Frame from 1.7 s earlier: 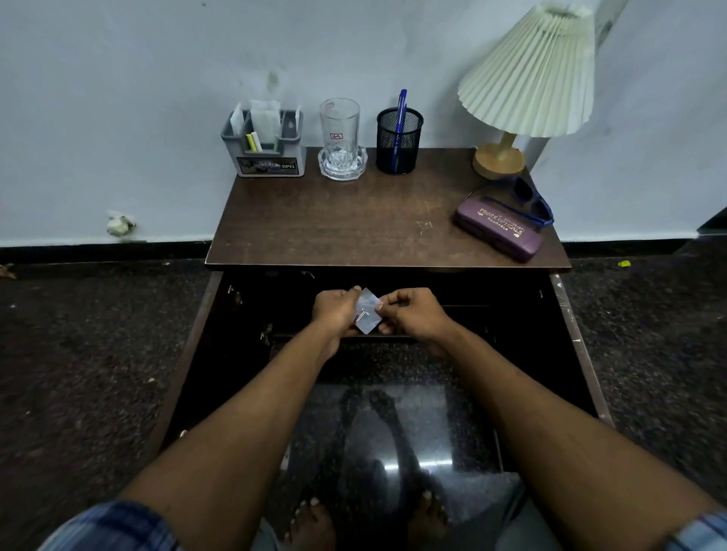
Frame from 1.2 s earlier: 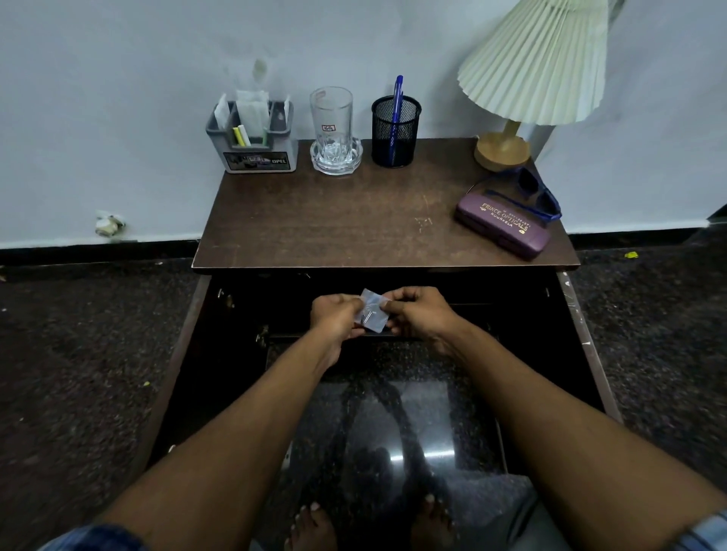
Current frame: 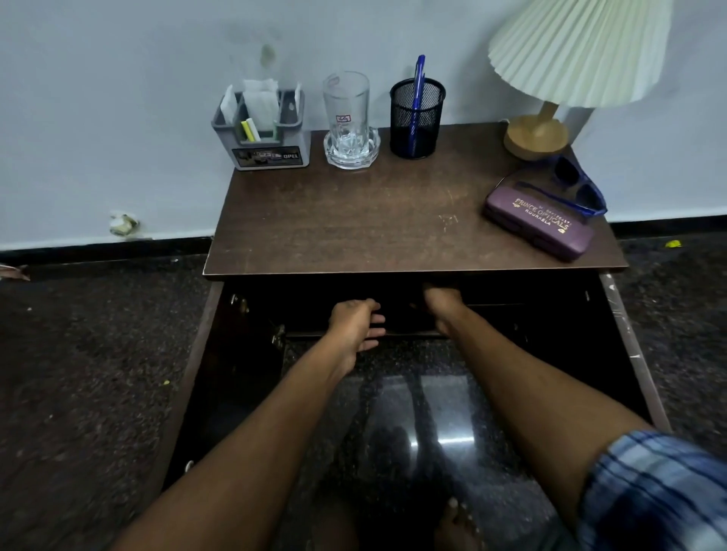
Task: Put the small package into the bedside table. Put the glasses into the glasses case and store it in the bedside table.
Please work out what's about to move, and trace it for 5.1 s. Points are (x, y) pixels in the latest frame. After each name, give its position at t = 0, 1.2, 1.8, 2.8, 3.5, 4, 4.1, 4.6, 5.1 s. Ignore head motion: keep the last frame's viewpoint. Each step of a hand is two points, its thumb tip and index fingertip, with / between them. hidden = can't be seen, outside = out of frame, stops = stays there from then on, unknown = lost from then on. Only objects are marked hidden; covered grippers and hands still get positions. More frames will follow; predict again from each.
blue sunglasses: (577, 186) (577, 186) (577, 177) (407, 232) (375, 261) (394, 263) (393, 264) (397, 264) (388, 272)
left hand: (372, 302)/(380, 304) (423, 322)/(432, 316) (428, 309)/(441, 308) (371, 260)/(362, 245) (347, 261)/(339, 251) (356, 261)/(357, 251) (351, 261)/(357, 252) (365, 258)/(360, 252) (369, 261)/(364, 255)
right hand: (417, 280)/(416, 279) (486, 273)/(483, 276) (575, 194)/(574, 197) (435, 235)/(422, 245) (405, 242)/(402, 247) (425, 238)/(409, 251) (423, 239)/(409, 253) (423, 234)/(421, 245) (378, 210)/(377, 198)

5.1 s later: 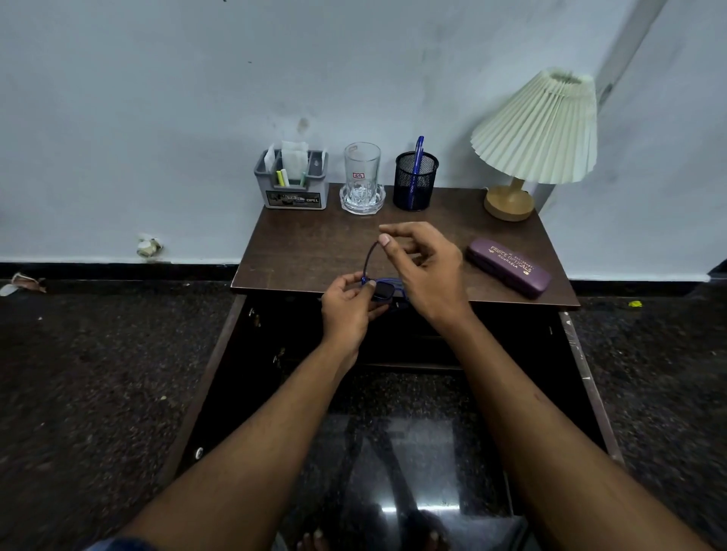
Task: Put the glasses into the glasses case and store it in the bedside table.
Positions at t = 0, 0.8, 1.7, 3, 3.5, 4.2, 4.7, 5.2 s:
blue sunglasses: (387, 291) (399, 290) (370, 261) (383, 269) stops
purple glasses case: (508, 267) (508, 267) (508, 267) (508, 267) (493, 256) (385, 300) (374, 318) (386, 333)
left hand: (372, 283)/(368, 279) (369, 282)/(369, 274) (374, 265)/(376, 261) (355, 274)/(355, 259) (428, 304)/(433, 297) (378, 318)/(359, 285) (367, 341)/(356, 297) (367, 365)/(354, 291)
right hand: (385, 239)/(385, 230) (419, 275)/(417, 278) (403, 254)/(393, 266) (432, 242)/(437, 227) (482, 272)/(494, 247) (387, 319)/(380, 291) (387, 320)/(386, 305) (398, 285)/(398, 284)

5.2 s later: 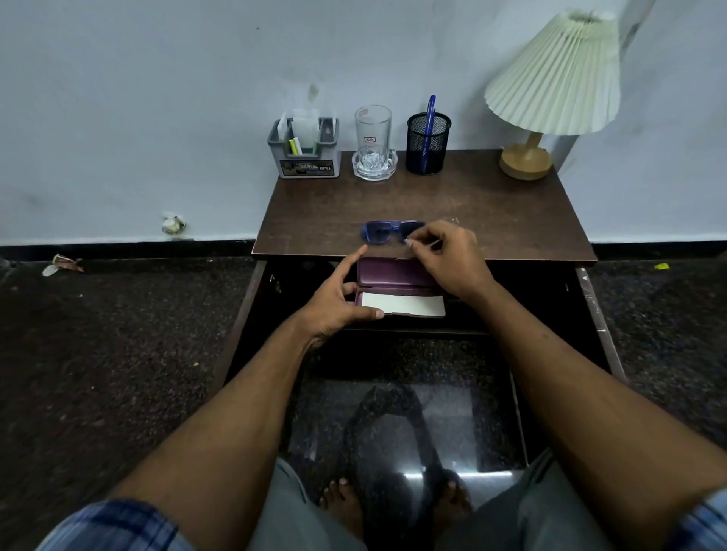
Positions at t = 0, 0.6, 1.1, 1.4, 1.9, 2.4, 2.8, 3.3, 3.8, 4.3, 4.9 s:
blue sunglasses: (392, 232) (387, 226) (381, 252) (384, 271) (395, 265) hidden hidden hidden hidden hidden hidden
purple glasses case: (400, 289) (388, 282) (375, 264) (385, 251) (394, 249) (398, 266) (398, 264) (401, 266) (407, 280) (449, 297) hidden
left hand: (383, 320)/(368, 252) (378, 313)/(360, 246) (378, 290)/(346, 224) (379, 288)/(348, 223) (382, 283)/(353, 221) (386, 283)/(382, 252) (373, 259)/(376, 251) (375, 260)/(378, 254) (379, 271)/(381, 271) (424, 301)/(415, 297) (450, 297)/(441, 298)
right hand: (412, 244)/(411, 244) (400, 226)/(398, 220) (393, 255)/(391, 244) (398, 269)/(398, 256) (434, 223)/(451, 213) (425, 249)/(423, 252) (422, 250)/(423, 244) (422, 253)/(424, 246) (426, 259)/(432, 268) (470, 290)/(481, 287) (490, 280)/(494, 279)

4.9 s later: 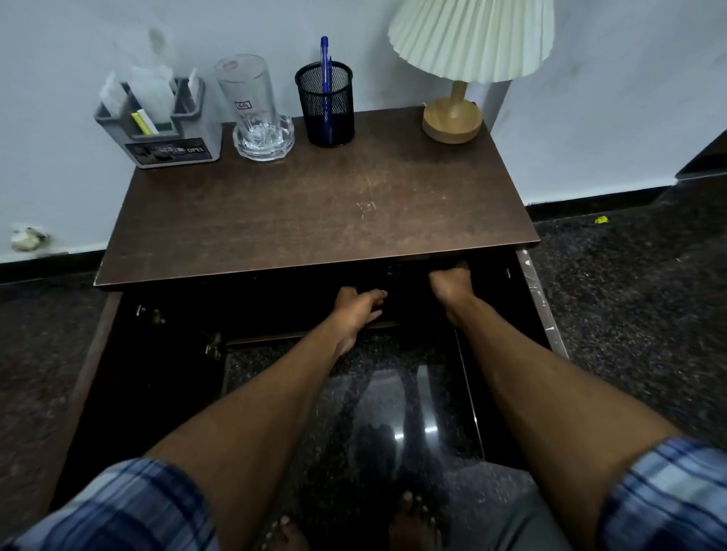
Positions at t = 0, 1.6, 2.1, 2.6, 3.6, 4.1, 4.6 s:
dark wooden cabinet door: (142, 392) (142, 392) (152, 417) (172, 406) (233, 332) (240, 315) (239, 315)
dark wooden cabinet door: (517, 309) (517, 421) (527, 407) (505, 399) (432, 317) (427, 301) (428, 299)
left hand: (382, 296)/(374, 295) (205, 410)/(209, 396) (92, 473)/(71, 459) (94, 490)/(116, 502) (290, 347)/(289, 356) (303, 293)/(298, 306) (298, 291)/(302, 306)
right hand: (424, 270)/(430, 266) (505, 382)/(543, 335) (542, 401)/(582, 381) (567, 461)/(557, 483) (367, 336)/(377, 357) (351, 290)/(358, 309) (348, 283)/(353, 307)

